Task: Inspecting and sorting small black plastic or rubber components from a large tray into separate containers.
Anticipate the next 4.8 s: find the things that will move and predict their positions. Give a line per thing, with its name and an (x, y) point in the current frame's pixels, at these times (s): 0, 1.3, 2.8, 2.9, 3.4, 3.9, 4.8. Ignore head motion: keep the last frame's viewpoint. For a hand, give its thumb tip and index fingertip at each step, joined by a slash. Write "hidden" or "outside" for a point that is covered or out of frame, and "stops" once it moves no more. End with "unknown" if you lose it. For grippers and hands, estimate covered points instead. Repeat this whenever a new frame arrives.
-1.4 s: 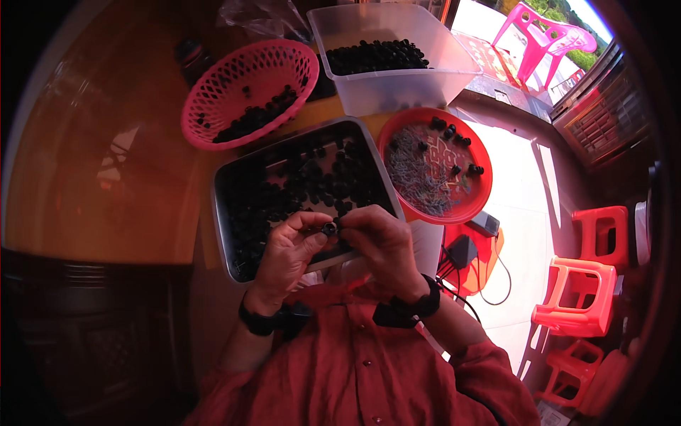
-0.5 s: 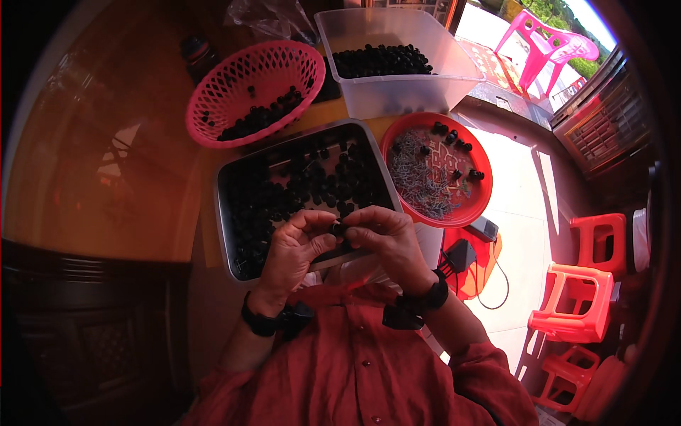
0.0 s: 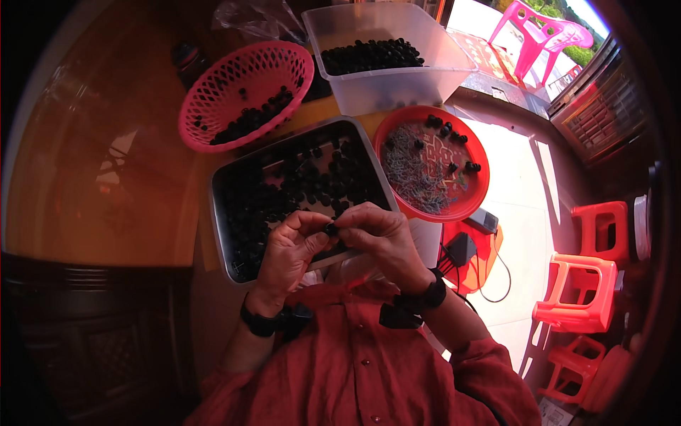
left hand: (324, 235)/(327, 219) (330, 234)/(325, 205) (330, 244)/(331, 224) (329, 244)/(330, 226) (326, 242)/(326, 230) stops
right hand: (345, 234)/(339, 224) (350, 228)/(345, 224) (407, 196)/(406, 193) (401, 190)/(401, 189) (366, 201)/(357, 180) (350, 224)/(344, 211) (347, 235)/(345, 228)

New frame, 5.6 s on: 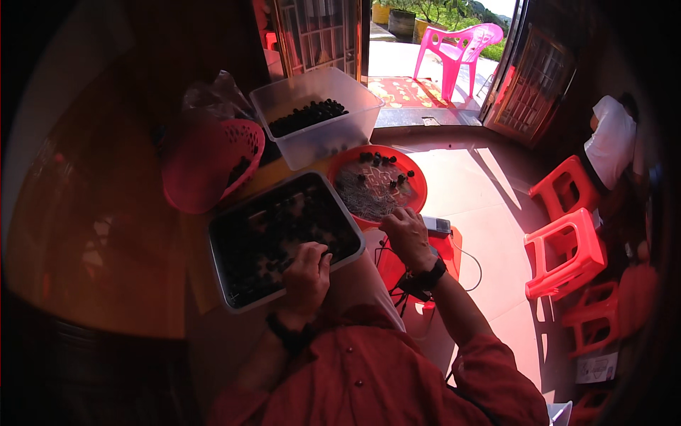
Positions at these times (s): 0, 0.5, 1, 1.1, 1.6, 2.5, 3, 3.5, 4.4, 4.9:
black plastic wheel assembly: (393, 184) (393, 184) (393, 184) (393, 184) (399, 181) (375, 183) (347, 194) (343, 214) (302, 228) (327, 226)
left hand: (326, 256)/(323, 248) (334, 252)/(331, 244) (337, 249)/(334, 241) (337, 248)/(334, 239) (322, 250)/(319, 241) (308, 236)/(310, 230) (337, 217)/(343, 219) (335, 234)/(336, 233) (301, 243)/(312, 245) (314, 237)/(323, 240)
right hand: (383, 228)/(386, 225) (395, 224)/(395, 222) (391, 225)/(393, 222) (391, 222)/(393, 220) (408, 186)/(406, 178) (380, 205)/(375, 193) (349, 225)/(341, 208) (345, 246)/(341, 227) (316, 258)/(311, 240) (327, 252)/(323, 235)

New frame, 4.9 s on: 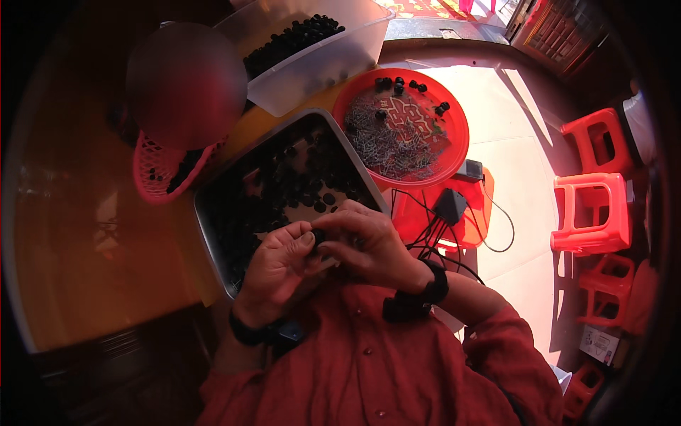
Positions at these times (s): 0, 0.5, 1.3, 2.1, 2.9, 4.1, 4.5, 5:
black plastic wheel assembly: (318, 235) (339, 129) hidden hidden hidden hidden hidden hidden
small black plastic wheel: hidden hidden (278, 197) hidden hidden (280, 219) (272, 228) (281, 227)
left hand: (307, 231)/(320, 230) (294, 228)/(305, 223) (272, 201)/(280, 186) (326, 204)/(317, 179) (302, 214)/(310, 192) (270, 214)/(273, 202) (269, 228)/(267, 202) (274, 226)/(276, 206)
right hand: (327, 249)/(319, 227) (347, 137)/(342, 129) (388, 123)/(380, 112) (338, 206)/(324, 183) (325, 56)/(314, 52) (335, 218)/(329, 205) (325, 228)/(304, 215) (324, 214)/(319, 204)

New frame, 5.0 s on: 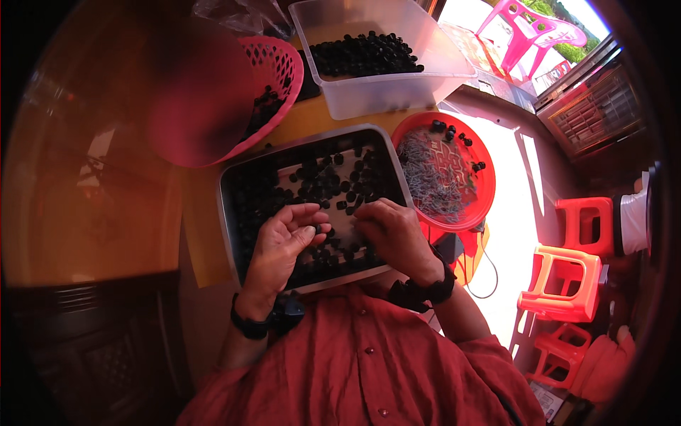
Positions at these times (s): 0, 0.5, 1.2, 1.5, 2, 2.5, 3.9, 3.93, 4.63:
small black plastic wheel: (317, 229) (335, 174) (368, 196) (356, 205) (343, 218) (344, 223) (379, 211) (381, 211) (369, 219)
thin metal axle pin: hidden hidden (432, 187) (374, 204) (349, 213) (346, 221) (377, 208) (379, 207) (366, 214)
left hand: (312, 226)/(317, 206) (323, 168)/(333, 152) (358, 193)/(367, 184) (351, 208)/(358, 195) (344, 227)/(341, 194) (342, 231)/(345, 193) (339, 232)/(346, 202) (340, 228)/(349, 199) (353, 225)/(356, 215)
right hand: (362, 228)/(360, 217) (421, 197)/(422, 185) (439, 182)/(437, 182) (391, 203)/(387, 200) (359, 221)/(356, 212) (354, 228)/(354, 220) (389, 212)/(387, 206) (389, 212)/(388, 206) (378, 223)/(373, 215)

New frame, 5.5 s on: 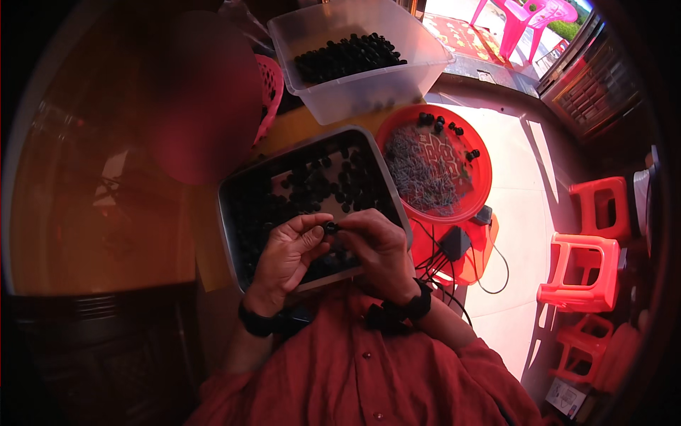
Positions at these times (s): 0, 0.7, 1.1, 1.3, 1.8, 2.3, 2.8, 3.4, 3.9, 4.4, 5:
left hand: (319, 229)/(328, 216) (322, 233)/(331, 219) (329, 236)/(331, 220) (333, 233)/(332, 219) (332, 233)/(327, 213) (329, 237)/(333, 208) (333, 236)/(333, 205) (323, 260)/(313, 226) (314, 258)/(309, 224) (309, 255)/(304, 236) (322, 248)/(318, 237)
right hand: (345, 236)/(344, 226) (341, 236)/(338, 226) (347, 225)/(342, 223) (349, 222)/(345, 221) (346, 225)/(344, 226) (345, 231)/(347, 232) (344, 231)/(348, 227) (365, 119)/(351, 114) (341, 237)/(334, 229) (350, 227)/(350, 219) (354, 229)/(348, 220)

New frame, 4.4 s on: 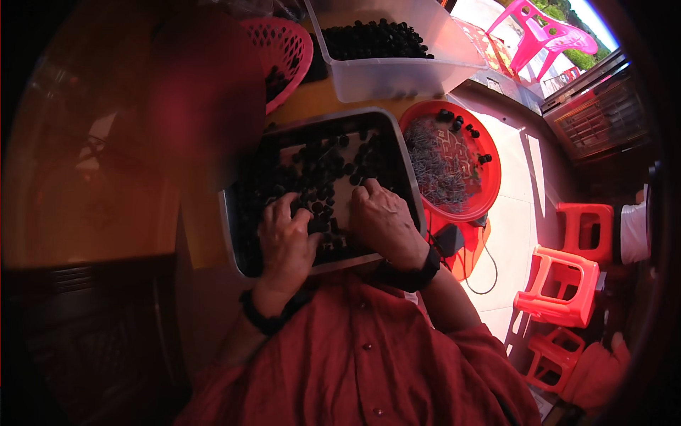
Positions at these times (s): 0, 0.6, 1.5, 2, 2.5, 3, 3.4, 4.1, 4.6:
small black plastic wheel: hidden hidden (340, 229) (360, 217) (382, 205) (368, 207) (365, 206) (344, 214) (346, 219)
small black plastic wheel: hidden hidden hidden hidden hidden (357, 211) (347, 210) (338, 214) (342, 219)
left hand: (313, 237)/(310, 217) (327, 230)/(324, 219) (340, 235)/(336, 224) (355, 230)/(354, 211) (336, 216)/(337, 197) (355, 213)/(352, 208) (339, 213)/(346, 198) (330, 216)/(341, 202) (337, 224)/(346, 207)
right hand: (359, 212)/(359, 204) (368, 214)/(362, 205) (351, 230)/(348, 224) (372, 214)/(366, 212) (397, 204)/(389, 197) (380, 212)/(375, 202) (375, 212)/(371, 201) (354, 226)/(354, 214) (356, 228)/(354, 216)

